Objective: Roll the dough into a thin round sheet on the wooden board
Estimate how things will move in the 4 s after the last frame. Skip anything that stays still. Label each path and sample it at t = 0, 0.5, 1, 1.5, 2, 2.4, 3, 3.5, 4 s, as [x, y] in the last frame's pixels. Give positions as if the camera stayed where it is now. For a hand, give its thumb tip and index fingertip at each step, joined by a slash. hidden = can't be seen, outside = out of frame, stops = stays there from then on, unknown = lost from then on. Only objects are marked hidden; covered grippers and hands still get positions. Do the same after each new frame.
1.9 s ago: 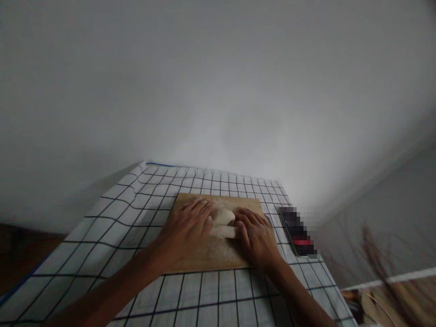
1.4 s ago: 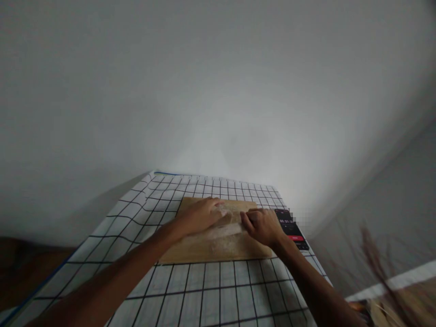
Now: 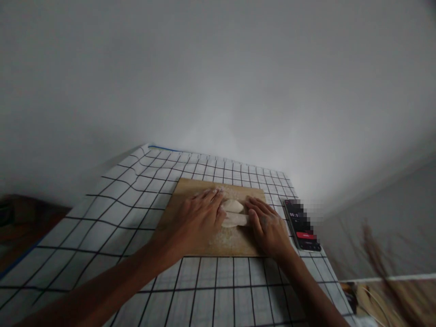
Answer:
wooden rolling pin: [230, 219] [229, 205] [232, 211] [228, 218] [233, 203] [232, 222] [230, 202] [232, 223] [230, 205]
left hand: [221, 210]/[224, 194] [215, 197]/[221, 188] [223, 199]/[226, 187] [220, 206]/[223, 196] [223, 192]/[223, 179] [221, 210]/[225, 199] [218, 191]/[218, 188] [222, 216]/[227, 200] [219, 196]/[221, 186]
right hand: [253, 213]/[243, 204] [249, 191]/[249, 194] [254, 199]/[246, 193] [251, 210]/[245, 206] [249, 187]/[242, 187] [253, 220]/[244, 209] [244, 182]/[241, 186] [254, 222]/[245, 209] [244, 187]/[241, 190]

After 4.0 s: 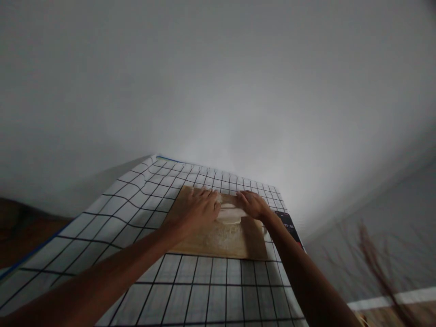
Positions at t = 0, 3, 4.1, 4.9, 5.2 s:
wooden rolling pin: [226, 213] [211, 237] [222, 225] [224, 212] [224, 218]
left hand: [218, 203]/[220, 195] [233, 206]/[234, 202] [217, 215]/[223, 205] [218, 194]/[220, 191] [218, 205]/[222, 196]
right hand: [240, 196]/[236, 199] [224, 248]/[240, 238] [246, 223]/[241, 216] [238, 191]/[238, 195] [245, 204]/[241, 200]

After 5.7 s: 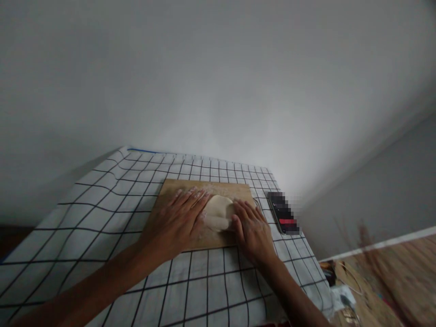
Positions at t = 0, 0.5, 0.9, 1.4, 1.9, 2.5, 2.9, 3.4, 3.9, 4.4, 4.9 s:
wooden rolling pin: [213, 222] [214, 200] [214, 214] [212, 208] [210, 196] [211, 216] [212, 205] [214, 198] [210, 219] [211, 195] [212, 215]
left hand: [204, 215]/[212, 198] [203, 187]/[203, 178] [208, 208]/[213, 193] [205, 208]/[209, 190] [198, 183]/[198, 175] [199, 223]/[210, 201] [204, 205]/[211, 189] [206, 192]/[209, 180] [196, 217]/[211, 200] [201, 192]/[204, 183] [199, 217]/[208, 196]
right hand: [236, 218]/[232, 205] [224, 180]/[221, 180] [237, 210]/[233, 197] [230, 192]/[228, 188] [218, 179]/[216, 179] [233, 224]/[233, 203] [231, 195]/[230, 185] [229, 187]/[228, 181] [217, 246]/[228, 216] [220, 175]/[218, 170] [227, 230]/[232, 208]

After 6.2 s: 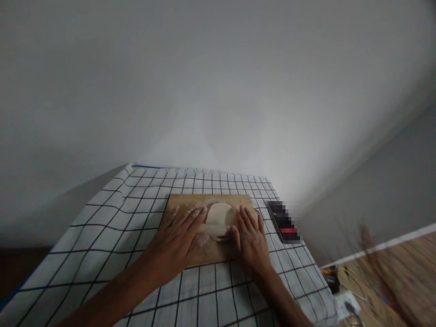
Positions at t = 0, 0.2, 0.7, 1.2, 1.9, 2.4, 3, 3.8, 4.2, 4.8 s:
wooden rolling pin: [213, 230] [213, 221] [212, 222] [214, 223] [214, 231] [207, 220] [201, 216] [237, 185] [250, 179] [245, 181]
left hand: [205, 239]/[211, 214] [207, 229]/[206, 210] [209, 231]/[204, 207] [208, 234]/[210, 209] [205, 238]/[207, 210] [199, 223]/[197, 205] [194, 223]/[196, 214] [223, 214]/[226, 204] [223, 226]/[233, 210] [227, 235]/[225, 206]
right hand: [235, 229]/[234, 212] [224, 194]/[221, 189] [227, 204]/[224, 197] [231, 199]/[225, 194] [232, 244]/[231, 223] [216, 188]/[215, 183] [217, 197]/[215, 190] [235, 196]/[237, 202] [243, 190]/[246, 198] [239, 192]/[240, 199]

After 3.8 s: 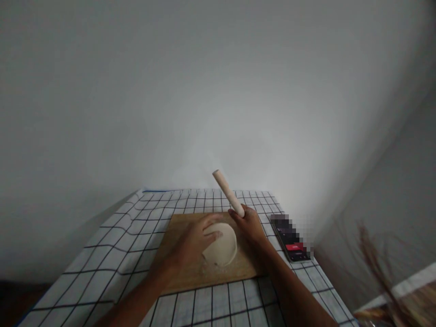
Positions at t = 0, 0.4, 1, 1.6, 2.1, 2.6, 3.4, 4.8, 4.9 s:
wooden rolling pin: [233, 200] [246, 193] [241, 195] [244, 194] [220, 210] [214, 229] [212, 230] [213, 219] [213, 220]
flat round piece of dough: [220, 244] [221, 236] [220, 236] [218, 239] [212, 229] stops
left hand: [219, 230]/[222, 220] [218, 243]/[229, 225] [225, 255]/[223, 223] [232, 288]/[239, 247] [201, 218]/[205, 214] [203, 218]/[205, 213] [202, 222]/[204, 213] [203, 207]/[205, 207] [203, 209]/[206, 208]
right hand: [231, 211]/[235, 218] [239, 204]/[244, 213] [236, 207]/[238, 214] [238, 206]/[240, 213] [231, 213]/[237, 224] [226, 214]/[229, 215] [227, 218]/[228, 220] [229, 201]/[230, 205] [229, 205]/[230, 206]

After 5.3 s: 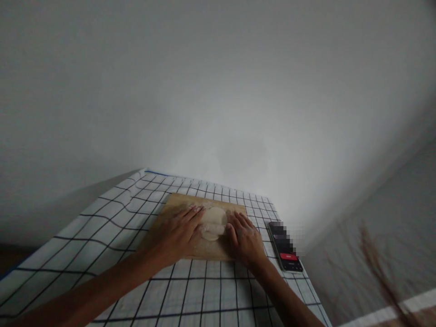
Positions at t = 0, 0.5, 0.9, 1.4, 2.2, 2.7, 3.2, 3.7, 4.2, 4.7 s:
wooden rolling pin: [210, 228] [211, 208] [211, 207] [210, 215] [205, 227] [211, 210] [210, 214] [207, 226] [209, 218] [206, 212]
left hand: [202, 227]/[208, 212] [208, 190]/[201, 198] [205, 190]/[201, 197] [201, 204]/[204, 198] [191, 233]/[201, 216] [204, 196]/[206, 191] [199, 202]/[203, 196] [195, 223]/[203, 213] [200, 218]/[205, 208] [198, 204]/[199, 198]
right hand: [230, 225]/[227, 215] [228, 193]/[231, 200] [229, 195]/[231, 198] [228, 209]/[228, 210] [225, 224]/[225, 218] [230, 195]/[231, 199] [231, 204]/[229, 205] [226, 237]/[228, 226] [227, 204]/[225, 206] [220, 195]/[220, 199]

